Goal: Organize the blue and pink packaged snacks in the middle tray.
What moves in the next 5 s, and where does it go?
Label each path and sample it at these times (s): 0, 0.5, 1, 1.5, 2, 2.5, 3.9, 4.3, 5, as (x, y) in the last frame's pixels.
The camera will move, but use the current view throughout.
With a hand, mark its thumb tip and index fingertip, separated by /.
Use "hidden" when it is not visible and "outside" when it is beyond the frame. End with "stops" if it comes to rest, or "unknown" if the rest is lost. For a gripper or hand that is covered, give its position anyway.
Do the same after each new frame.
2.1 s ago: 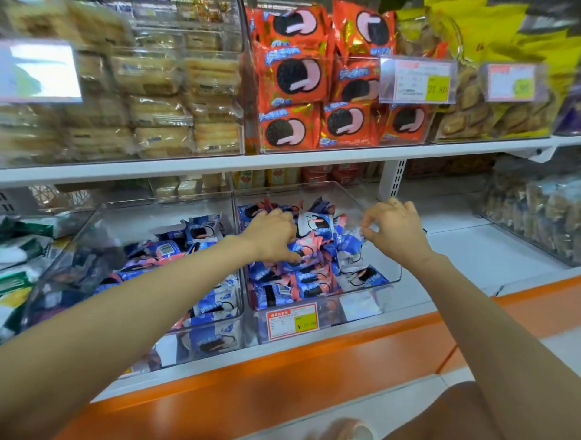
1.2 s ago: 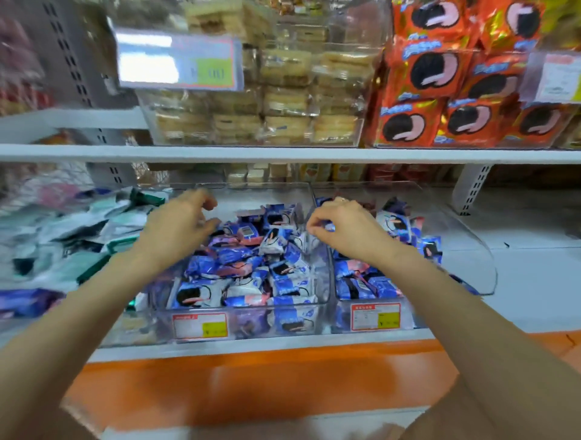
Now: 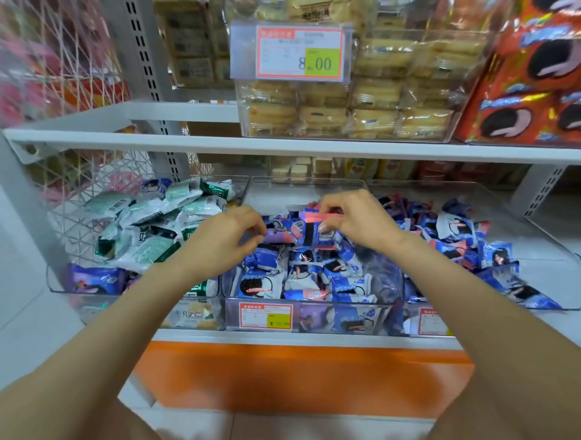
blue snack packet with pink edge: (315, 228) (334, 245) (342, 258) (351, 270) (351, 270) (351, 270) (356, 265) (328, 273) (319, 270)
blue snack packet with white edge: hidden hidden hidden (323, 251) (326, 236) (336, 238) hidden hidden hidden
left hand: (262, 234)/(265, 231) (284, 252)/(283, 247) (247, 236)/(248, 238) (269, 289)/(284, 256) (273, 241)/(280, 226) (275, 294)/(290, 253) (350, 280)/(366, 253) (325, 279)/(328, 266) (329, 220)/(323, 203)
right hand: (318, 227)/(321, 223) (332, 247)/(334, 239) (304, 290)/(280, 261) (314, 245)/(312, 239) (328, 221)/(328, 216) (342, 231)/(345, 230) (367, 217)/(360, 216) (378, 222)/(369, 224) (381, 223)/(372, 225)

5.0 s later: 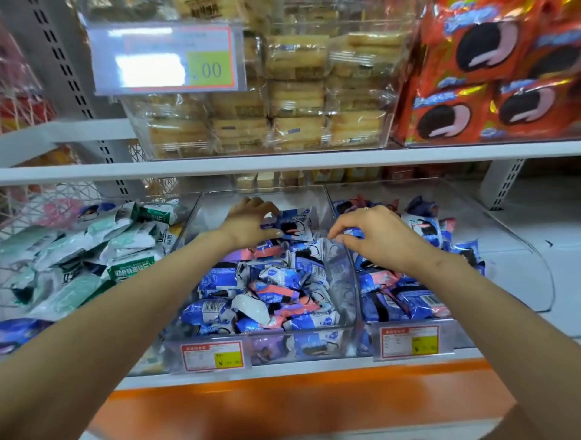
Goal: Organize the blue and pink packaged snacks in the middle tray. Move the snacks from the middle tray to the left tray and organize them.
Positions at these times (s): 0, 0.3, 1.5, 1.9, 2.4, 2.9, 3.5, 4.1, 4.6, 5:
purple-blue snack packet with pink ends: (20, 333) (20, 333) (20, 333) (20, 333) (20, 333) (20, 333) (2, 323) (71, 270) (124, 250) (134, 249)
left hand: (287, 234)/(281, 214) (266, 249)/(273, 215) (214, 232)/(218, 220) (83, 225)/(91, 208) (22, 264)/(10, 251) (20, 320)/(18, 296) outside (38, 289)/(19, 259) (65, 308)/(85, 299) (89, 299)/(103, 282)
right hand: (335, 236)/(327, 238) (335, 235)/(326, 236) (312, 232)/(305, 233) (275, 240)/(268, 243) (163, 267)/(144, 231) (98, 259)/(72, 225) (101, 272)/(79, 240) (77, 290)/(80, 263) (128, 269)/(126, 243) (136, 264)/(140, 242)

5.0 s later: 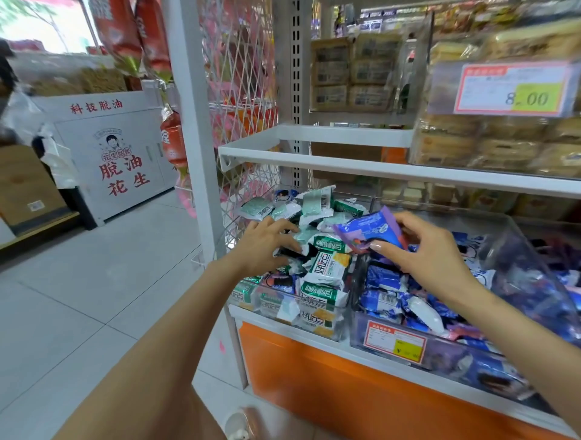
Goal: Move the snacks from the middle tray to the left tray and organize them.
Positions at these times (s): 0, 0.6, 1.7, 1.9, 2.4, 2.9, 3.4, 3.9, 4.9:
purple-blue snack packet with pink ends: (370, 230) (370, 232) (424, 221) (408, 263) hidden hidden hidden hidden hidden
blue and pink cookie packet: (281, 283) (283, 283) (396, 247) (391, 287) stops
left hand: (292, 260)/(300, 250) (281, 283)/(256, 281) (374, 227)/(374, 217) (360, 228)/(357, 213) (329, 277)/(343, 250) (295, 255)/(312, 248) (319, 265)/(333, 238) (305, 236)/(321, 212) (319, 254)/(324, 217)
right hand: (367, 243)/(374, 227) (366, 247)/(370, 229) (421, 226)/(427, 211) (408, 239)/(405, 222) (378, 249)/(371, 238) (352, 254)/(340, 239) (341, 252)/(332, 238) (346, 253)/(336, 240) (349, 253)/(341, 248)

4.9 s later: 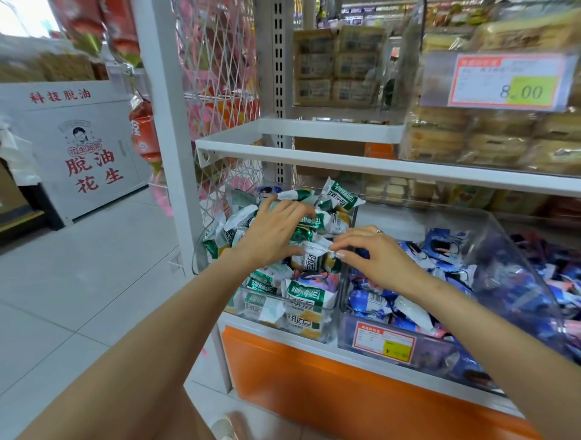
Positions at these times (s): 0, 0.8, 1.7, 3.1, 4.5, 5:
purple and pink cookie packet: (318, 281) (318, 281) (318, 281) (318, 288) (379, 206) (367, 261)
left hand: (305, 253)/(309, 215) (292, 240)/(286, 219) (296, 245)/(293, 233) (317, 286)/(325, 266) (309, 254)/(301, 222) (303, 262)/(307, 222)
right hand: (336, 252)/(328, 247) (316, 245)/(309, 217) (313, 240)/(312, 199) (319, 245)/(311, 207) (379, 211)/(395, 191) (371, 266)/(369, 252)

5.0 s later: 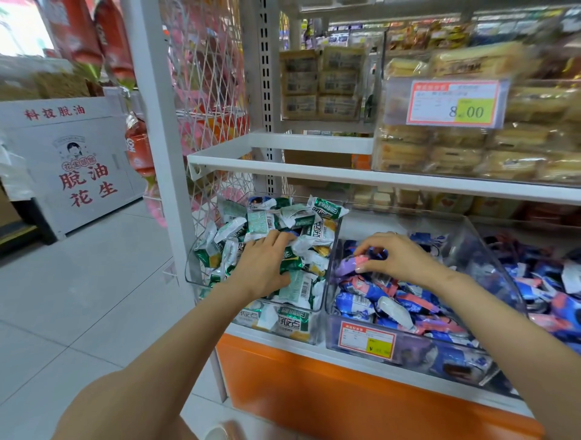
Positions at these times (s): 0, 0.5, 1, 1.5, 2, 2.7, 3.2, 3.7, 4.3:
left hand: (292, 268)/(294, 230) (291, 290)/(299, 259) (287, 288)/(281, 250) (255, 281)/(261, 265) (277, 255)/(284, 235) (262, 247)/(260, 228) (258, 229)/(261, 202) (265, 237)/(262, 203) (249, 222)/(246, 200)
right hand: (355, 270)/(353, 256) (356, 250)/(344, 247) (300, 282)/(295, 263) (299, 287)/(287, 276) (303, 233)/(286, 217) (300, 232)/(292, 203) (295, 230)/(283, 211) (300, 231)/(308, 220) (283, 238)/(279, 232)

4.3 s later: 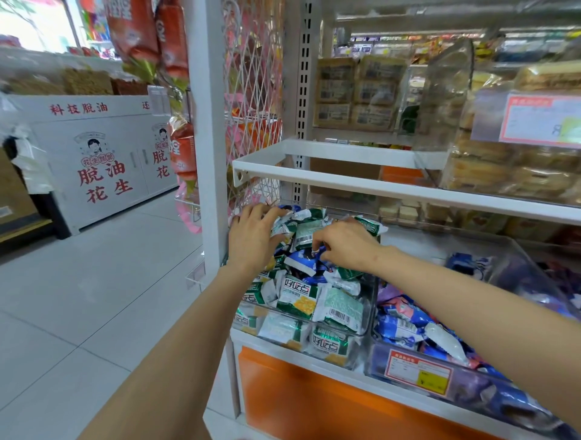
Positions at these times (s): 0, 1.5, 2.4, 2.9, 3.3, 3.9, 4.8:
blue and white cookie packet: (320, 253) (297, 259) (305, 251) (316, 231) (366, 237) (425, 263) hidden
left hand: (284, 232)/(281, 209) (275, 235)/(276, 211) (276, 234)/(276, 211) (276, 235)/(275, 213) (291, 255)/(288, 230) (323, 263)/(323, 228) (314, 258)/(309, 230)
right hand: (319, 251)/(314, 245) (306, 260)/(309, 261) (317, 244)/(319, 248) (329, 217)/(330, 219) (390, 229)/(392, 228) (443, 247)/(443, 236) (345, 268)/(345, 245)

